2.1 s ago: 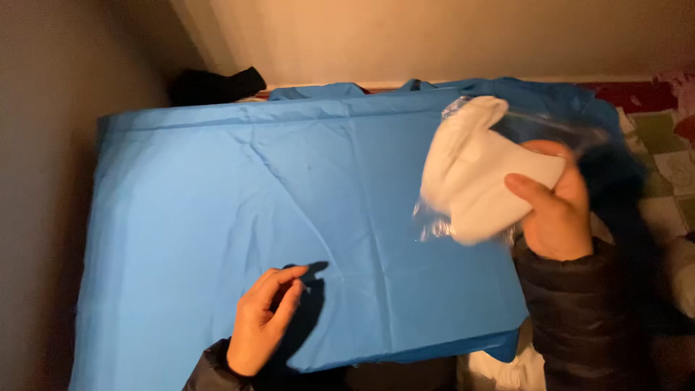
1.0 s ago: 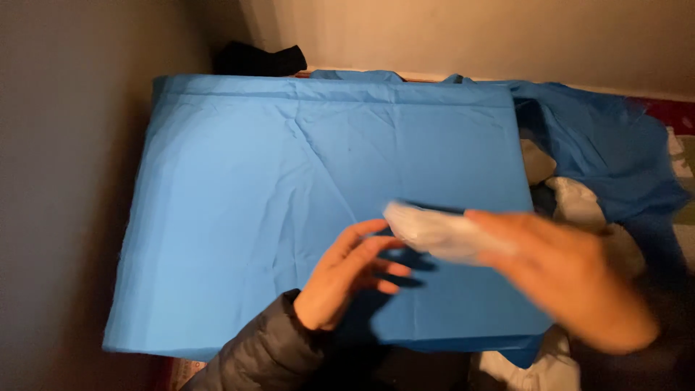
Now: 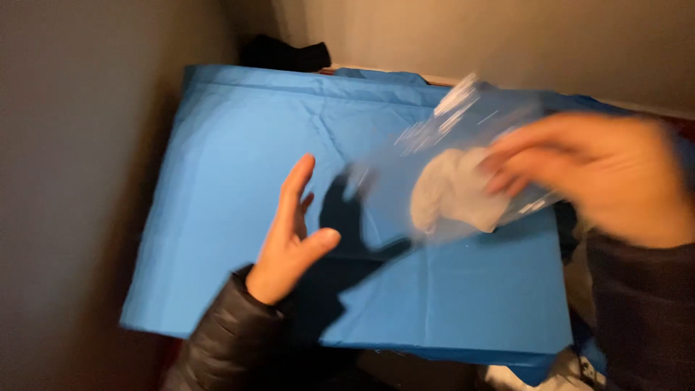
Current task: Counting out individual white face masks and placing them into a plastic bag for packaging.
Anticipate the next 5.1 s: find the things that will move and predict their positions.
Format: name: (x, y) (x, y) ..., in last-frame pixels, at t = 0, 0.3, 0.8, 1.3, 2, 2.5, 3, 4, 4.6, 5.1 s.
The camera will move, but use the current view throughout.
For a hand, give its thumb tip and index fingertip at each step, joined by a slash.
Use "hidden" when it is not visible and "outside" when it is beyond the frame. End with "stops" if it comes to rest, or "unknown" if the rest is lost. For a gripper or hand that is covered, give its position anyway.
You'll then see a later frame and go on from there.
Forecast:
clear plastic bag: (451, 163) (348, 169) (247, 128) (239, 130) stops
stack of white face masks: (458, 192) (458, 192) (458, 181) (480, 174) stops
white face mask: hidden hidden hidden hidden hidden hidden hidden (496, 163) (367, 217) (329, 207)
left hand: (336, 237)/(312, 162) (294, 195)/(302, 182) (215, 151)/(193, 133) (191, 146)/(169, 127) (320, 283)/(326, 266) (325, 282)/(331, 269) (324, 285)/(330, 270) (324, 283)/(330, 268) (325, 261)/(318, 213) (277, 232)/(277, 223)
right hand: (513, 167)/(500, 150) (410, 158)/(404, 112) (454, 213)/(458, 178) (503, 210)/(483, 177) (502, 185)/(529, 166) (501, 188)/(525, 164) (502, 190)/(517, 159) (515, 184)/(538, 157) (409, 243)/(409, 204) (366, 210)/(355, 187)

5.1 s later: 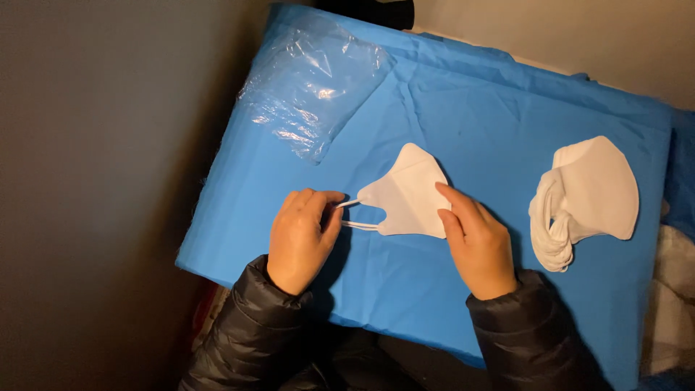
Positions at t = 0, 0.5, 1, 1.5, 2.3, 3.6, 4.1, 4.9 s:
white face mask: hidden hidden hidden hidden (594, 187) (405, 194) (403, 196) (413, 195)
left hand: (341, 210)/(341, 200) (340, 218)/(340, 198) (345, 217)/(340, 199) (350, 219)/(341, 201) (352, 222)/(339, 197) (344, 214)/(350, 191) (340, 210)/(350, 195) (337, 209)/(341, 199)
right hand: (443, 208)/(437, 180) (438, 208)/(432, 191) (617, 213)/(654, 188) (598, 212)/(637, 193) (607, 218)/(648, 186) (444, 204)/(437, 185) (443, 206)/(434, 193) (587, 209)/(627, 185)

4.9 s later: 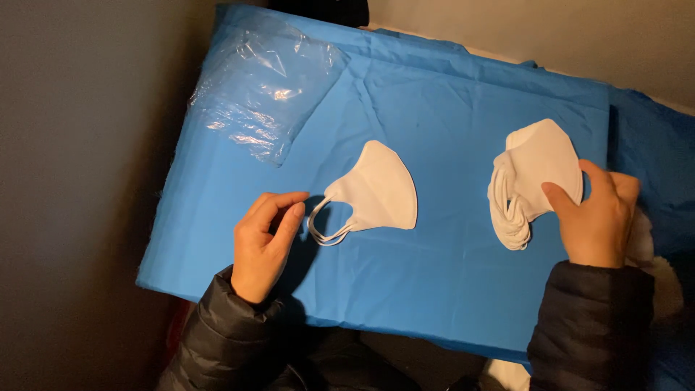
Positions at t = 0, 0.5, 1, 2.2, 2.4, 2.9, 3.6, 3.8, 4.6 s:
white face mask: hidden (545, 171) (517, 186) (363, 187) stops
left hand: (303, 210)/(307, 200) (304, 214)/(308, 202) (336, 226)/(334, 194) (317, 214)/(320, 193) (314, 211)/(320, 194) (312, 220)/(310, 197) (305, 220)/(308, 207) stops
right hand: (548, 190)/(583, 165) (551, 190)/(577, 175) (556, 229)/(581, 176) (412, 191)/(405, 169) (410, 191)/(400, 174) (485, 181)/(491, 156) (553, 181)/(589, 163) (557, 180)/(591, 163) (563, 183)/(590, 158)

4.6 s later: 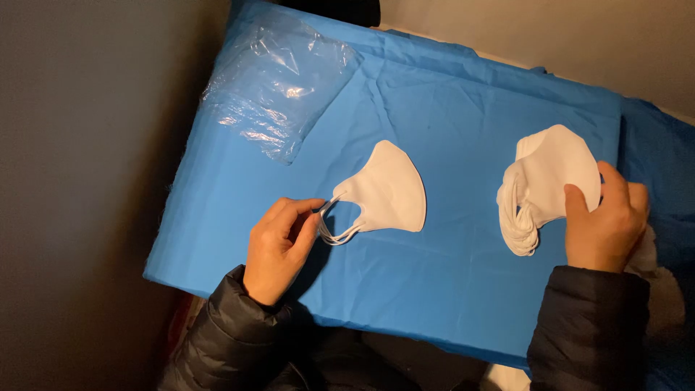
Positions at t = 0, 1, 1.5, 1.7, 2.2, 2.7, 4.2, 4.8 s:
white face mask: (558, 174) (446, 223) (400, 192) (390, 191) (383, 192) (388, 191) (388, 191) hidden
white face mask: hidden hidden hidden hidden hidden hidden (542, 186) (394, 189)
left hand: (318, 220)/(321, 205) (387, 259)/(363, 179) (331, 205)/(336, 183) (329, 210)/(336, 190) (325, 209)/(334, 193) (328, 221)/(324, 192) (344, 230)/(341, 196) (329, 202)/(331, 175)
right hand: (573, 191)/(601, 167) (497, 245)/(515, 213) (447, 197)/(444, 167) (432, 191)/(419, 168) (430, 192)/(405, 182) (458, 197)/(457, 178) (584, 217)/(588, 208) (437, 203)/(439, 169)

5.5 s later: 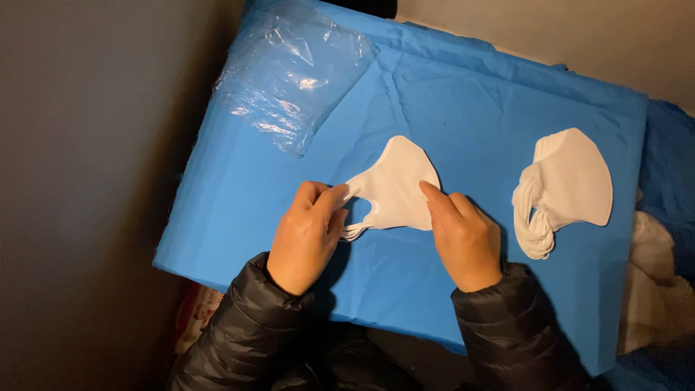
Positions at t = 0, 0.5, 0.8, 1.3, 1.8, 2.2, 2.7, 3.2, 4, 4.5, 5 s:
white face mask: hidden hidden hidden hidden (577, 182) (499, 212) (416, 191) (398, 187) (404, 191) stops
left hand: (343, 213)/(346, 191) (343, 214)/(338, 189) (329, 207)/(327, 184) (327, 206)/(328, 187) (329, 207)/(330, 188) (375, 239)/(365, 178) (341, 202)/(349, 180) (345, 211)/(348, 186) (346, 213)/(344, 189) (331, 202)/(335, 190) (321, 198)/(328, 189)
right hand: (433, 199)/(421, 181) (443, 207)/(440, 182) (571, 200)/(595, 168) (573, 202)/(613, 179) (613, 201)/(623, 194) (545, 243)/(560, 221) (463, 196)/(459, 167) (440, 187)/(419, 172) (472, 197)/(472, 174) (575, 201)/(616, 181) (580, 203)/(613, 187)

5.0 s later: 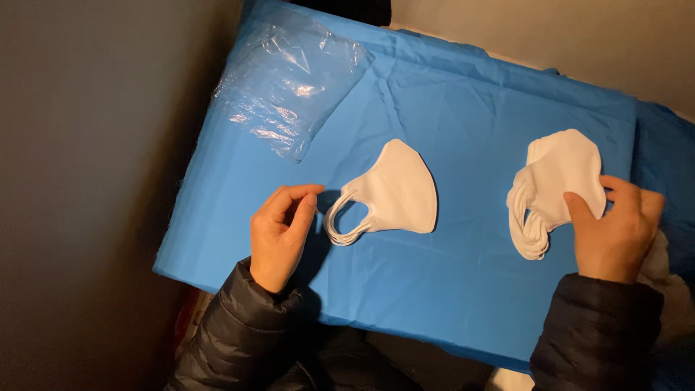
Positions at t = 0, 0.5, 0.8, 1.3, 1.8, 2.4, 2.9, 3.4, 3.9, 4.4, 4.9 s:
white face mask: (565, 178) (511, 209) (399, 215) (390, 193) (387, 193) (388, 193) (394, 190) stops
white face mask: hidden hidden hidden hidden hidden hidden hidden hidden (569, 177) (567, 180) (463, 209)
left hand: (314, 201)/(321, 192) (338, 228)/(334, 192) (348, 232)/(352, 193) (335, 207)/(341, 186) (347, 215)/(341, 190) (342, 218)/(340, 199) (309, 219)/(315, 207) (315, 221)/(320, 210) (316, 221)/(322, 210) (316, 220)/(321, 210) (381, 256)/(346, 173)
right hand: (572, 199)/(603, 183) (571, 231)/(573, 222) (454, 225)/(463, 196) (435, 187)/(428, 166) (432, 188)/(414, 176) (435, 191)/(416, 178) (574, 199)/(601, 172) (569, 201)/(599, 181) (572, 201)/(611, 176) (597, 202)/(610, 187) (507, 241)/(529, 193)

